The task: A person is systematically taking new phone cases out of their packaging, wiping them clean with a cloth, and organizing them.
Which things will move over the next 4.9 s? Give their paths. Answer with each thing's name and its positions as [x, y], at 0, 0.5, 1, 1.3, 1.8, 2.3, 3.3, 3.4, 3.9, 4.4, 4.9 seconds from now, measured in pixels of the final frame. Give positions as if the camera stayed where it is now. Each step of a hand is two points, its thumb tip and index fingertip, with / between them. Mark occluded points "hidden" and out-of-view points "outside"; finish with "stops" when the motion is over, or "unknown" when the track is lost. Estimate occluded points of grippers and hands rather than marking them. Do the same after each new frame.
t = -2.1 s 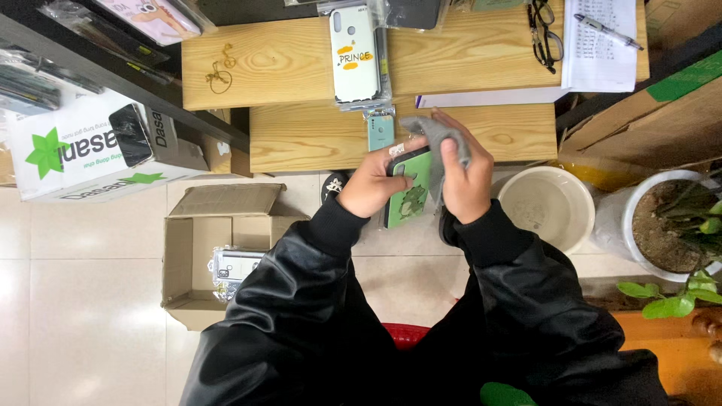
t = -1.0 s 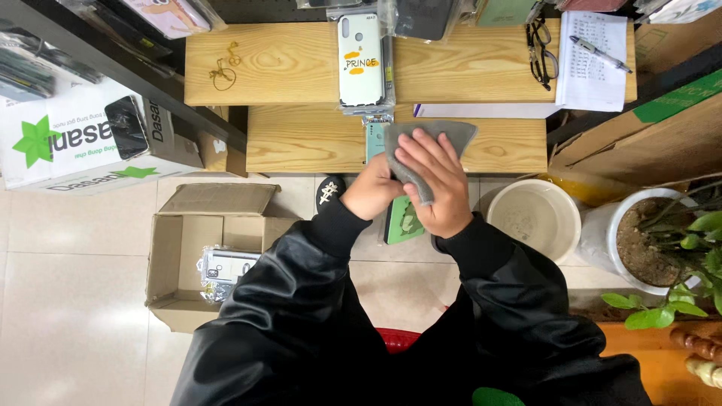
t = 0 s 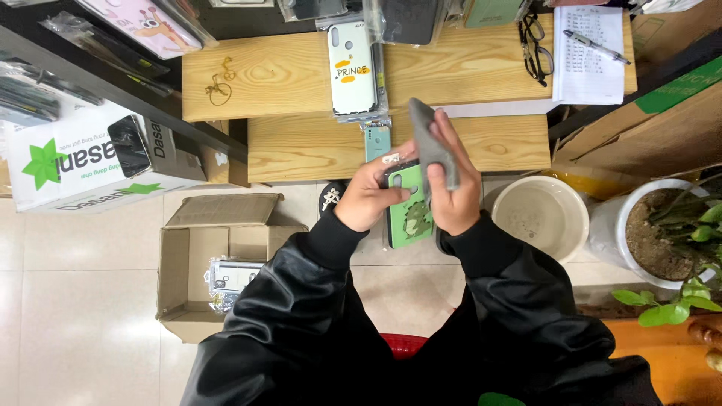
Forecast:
green dinosaur phone case: [407, 204] [398, 221] [417, 204] [377, 157] [402, 170] [401, 160] [415, 200] [420, 197] [347, 138] [405, 180] [371, 141]
grey cleaning cloth: [433, 144] [406, 157] [450, 141] [429, 157] [444, 147] [438, 143] [433, 134] [444, 133] [389, 175] [434, 143] [373, 194]
left hand: [412, 192]/[414, 143] [407, 173]/[409, 129] [421, 201]/[428, 149] [364, 139]/[336, 94] [394, 149]/[362, 109] [392, 134]/[400, 122] [419, 160]/[432, 142] [440, 189]/[442, 151] [323, 113]/[359, 96] [395, 154]/[404, 135] [341, 128]/[380, 121]
right hand: [435, 167]/[432, 128] [399, 210]/[389, 158] [461, 131]/[432, 134] [454, 152]/[444, 140] [443, 137]/[425, 133] [465, 139]/[448, 116] [432, 153]/[436, 103] [453, 140]/[445, 101] [392, 200]/[383, 160] [438, 157]/[430, 120] [355, 236]/[347, 192]

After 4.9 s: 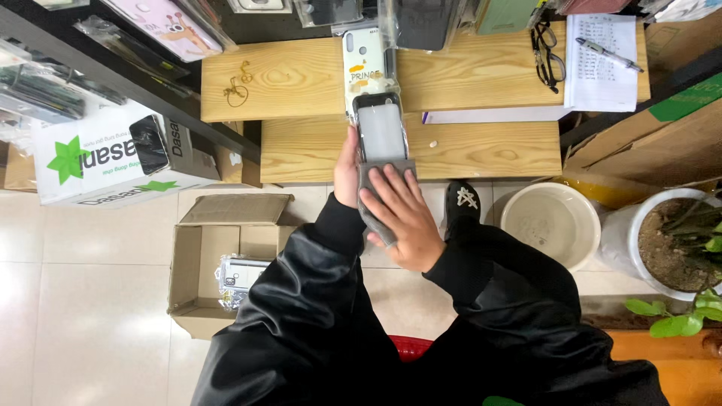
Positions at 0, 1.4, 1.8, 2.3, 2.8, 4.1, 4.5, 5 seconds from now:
green dinosaur phone case: [382, 143] [413, 221] [415, 219] [403, 211] hidden [408, 208] [411, 205] [405, 225]
grey cleaning cloth: [384, 194] [426, 155] [422, 158] [430, 154] [417, 166] [421, 153] [452, 153] [407, 169]
left hand: [354, 130]/[391, 124] [412, 200]/[420, 173] [418, 184]/[427, 155] [420, 157]/[429, 156] [415, 169]/[424, 174] [414, 181]/[419, 150] [416, 183]/[418, 140] [414, 172]/[415, 143]
right hand: [365, 235]/[358, 192] [413, 194]/[404, 153] [408, 197]/[396, 161] [416, 200]/[403, 153] [396, 210]/[382, 168] [426, 184]/[409, 149] [468, 146]/[454, 142] [402, 201]/[379, 168]

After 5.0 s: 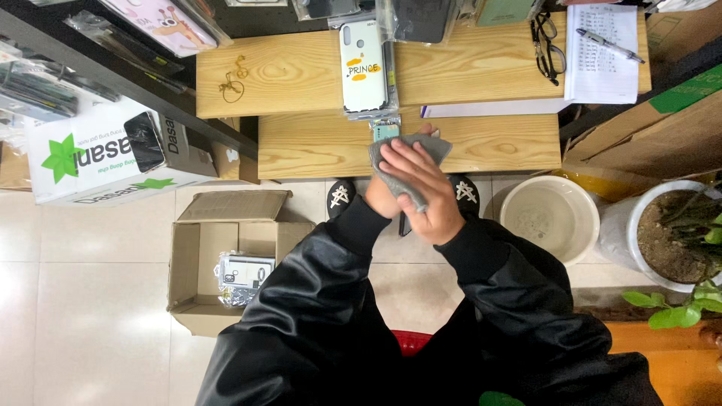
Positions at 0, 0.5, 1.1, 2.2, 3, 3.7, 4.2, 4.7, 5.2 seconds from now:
green dinosaur phone case: [404, 221] [418, 197] [373, 161] [379, 149] [418, 188] [363, 137] [422, 188] [366, 126] [424, 201]
grey cleaning cloth: [406, 166] [457, 145] [402, 172] [426, 185] [434, 144] [385, 206] [454, 147] [434, 151] [443, 137]
left hand: [413, 168]/[414, 138] [426, 166]/[428, 128] [347, 117]/[345, 117] [376, 139]/[385, 102] [416, 145]/[432, 131] [349, 114]/[340, 95] [421, 165]/[410, 132] [349, 116]/[350, 96] [417, 169]/[428, 147]
right hand: [401, 198]/[378, 165] [470, 123]/[456, 124] [402, 187]/[392, 159] [403, 159]/[402, 154] [433, 176]/[434, 118] [387, 228]/[373, 183] [468, 158]/[447, 118] [431, 195]/[416, 143] [428, 171]/[429, 119]

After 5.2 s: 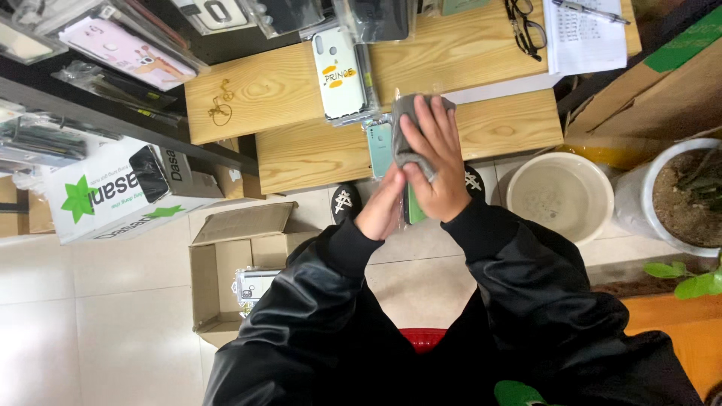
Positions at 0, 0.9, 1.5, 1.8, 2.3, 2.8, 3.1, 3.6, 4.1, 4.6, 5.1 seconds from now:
green dinosaur phone case: [414, 197] [329, 73] [336, 63] stops
grey cleaning cloth: [417, 133] [484, 104] [482, 121] [514, 113] [495, 146] [495, 143] [489, 131] [523, 109] [442, 102] [396, 150] [372, 186]
mint blue phone case: [380, 149] [380, 149] [380, 149] [380, 149] [380, 149] [382, 145] [410, 153] [469, 154] [417, 184] [395, 129] [333, 113]
left hand: [401, 167]/[412, 143] [319, 94]/[298, 76] [332, 83]/[310, 64] [309, 105]/[308, 95] [401, 181]/[405, 161] [395, 173]/[374, 164] [428, 183]/[407, 179] [464, 190]/[441, 141] [428, 183]/[430, 125] [361, 153]/[390, 133] [317, 129]/[312, 102]
right hand: [408, 168]/[402, 116] [518, 64]/[496, 71] [539, 85]/[500, 84] [567, 88]/[536, 74] [533, 124]/[507, 113] [533, 118]/[517, 119] [527, 97]/[505, 98] [555, 89]/[526, 78] [415, 153]/[420, 89] [375, 203]/[370, 154] [379, 222]/[354, 194]

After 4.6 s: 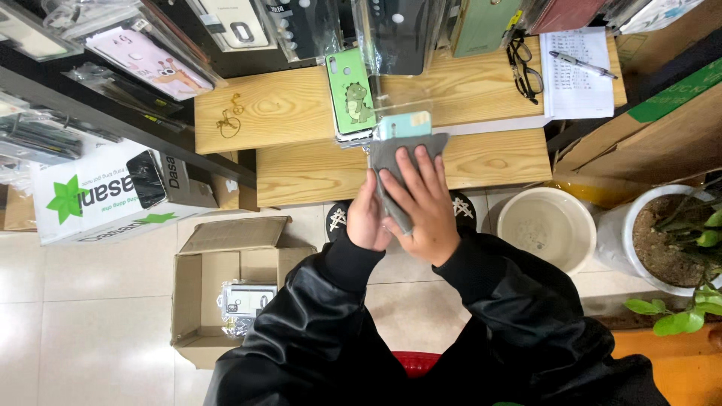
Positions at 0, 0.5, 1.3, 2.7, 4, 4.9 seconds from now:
grey cleaning cloth: [404, 171] [379, 203] [415, 161] [432, 190] [445, 152] [451, 171]
mint blue phone case: [405, 152] [349, 133] [404, 215] [369, 156] [404, 168] [377, 162]
left hand: [368, 172]/[396, 155] [330, 146]/[326, 120] [375, 171]/[405, 152] [390, 164]/[378, 144] [416, 181]/[402, 159] [384, 167]/[376, 140]
right hand: [381, 219]/[380, 173] [383, 237]/[360, 209] [389, 212]/[387, 160] [452, 171]/[440, 139] [454, 166]/[439, 136] [466, 145]/[446, 147]

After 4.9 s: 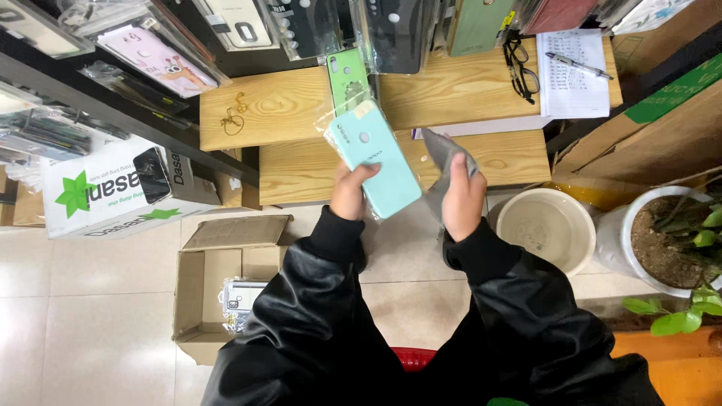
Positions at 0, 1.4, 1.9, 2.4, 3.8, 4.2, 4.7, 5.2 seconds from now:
grey cleaning cloth: [446, 167] [375, 218] [421, 168] [422, 167] [425, 173] [429, 176] [405, 177] [441, 170]
mint blue phone case: [373, 158] [356, 155] [409, 199] [400, 210] [397, 226] [401, 208] [402, 237] [406, 211]
left hand: [381, 164]/[373, 138] [349, 139]/[333, 123] [405, 174]/[394, 141] [420, 181]/[415, 138] [417, 196]/[424, 190] [404, 200]/[418, 168] [404, 201]/[414, 168] [406, 206]/[415, 154]
right hand: [459, 142]/[441, 144] [370, 247]/[364, 207] [429, 189]/[414, 153] [433, 194]/[414, 154] [400, 202]/[394, 166] [427, 169]/[419, 147] [389, 222]/[377, 180] [447, 151]/[426, 150]

